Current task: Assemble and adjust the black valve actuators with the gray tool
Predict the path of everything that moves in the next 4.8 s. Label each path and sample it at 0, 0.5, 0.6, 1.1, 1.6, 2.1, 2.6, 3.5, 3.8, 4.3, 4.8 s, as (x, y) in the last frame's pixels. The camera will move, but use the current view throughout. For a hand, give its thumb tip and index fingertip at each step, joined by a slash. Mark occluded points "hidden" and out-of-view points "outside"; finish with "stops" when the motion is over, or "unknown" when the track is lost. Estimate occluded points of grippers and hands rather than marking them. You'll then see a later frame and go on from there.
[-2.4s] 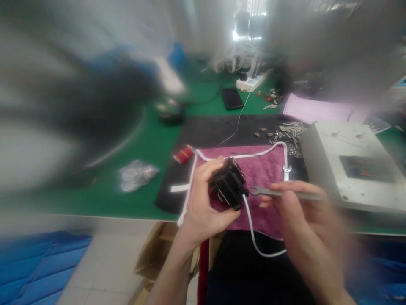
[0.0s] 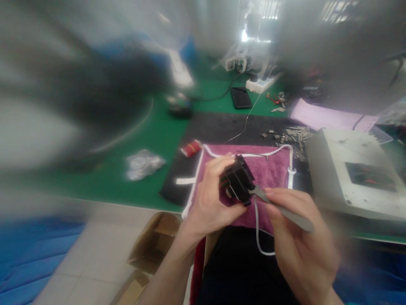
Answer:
flat gray wrench: (282, 210) (294, 200) (284, 209) (283, 211) (278, 210) (282, 204) (281, 199) (285, 195) (298, 203) (278, 228) (284, 218)
left hand: (242, 200)/(235, 162) (243, 201)/(235, 163) (244, 200)/(235, 162) (244, 200)/(235, 162) (245, 200)/(234, 161) (244, 200)/(234, 161) (242, 199)/(235, 162) (242, 203)/(240, 170) stops
right hand: (270, 210)/(270, 201) (280, 203)/(281, 191) (272, 212)/(273, 202) (269, 212)/(268, 202) (267, 211)/(263, 201) (270, 205)/(268, 197) (272, 202)/(271, 192) (284, 198)/(276, 189) (291, 205)/(284, 195) (265, 223)/(264, 212) (269, 219)/(268, 208)

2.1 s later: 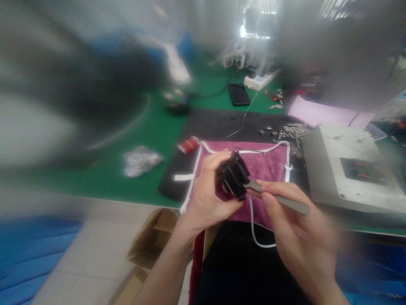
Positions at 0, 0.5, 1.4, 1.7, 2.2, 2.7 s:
flat gray wrench: (277, 197) (276, 193) (280, 190) (292, 197) (273, 221) (279, 211)
left hand: (241, 195)/(231, 157) (239, 195)/(232, 157) (239, 198)/(237, 165) stops
right hand: (266, 199)/(263, 192) (268, 197)/(266, 186) (280, 192)/(272, 184) (286, 199)/(279, 189) (261, 216)/(260, 205) (265, 212)/(263, 202)

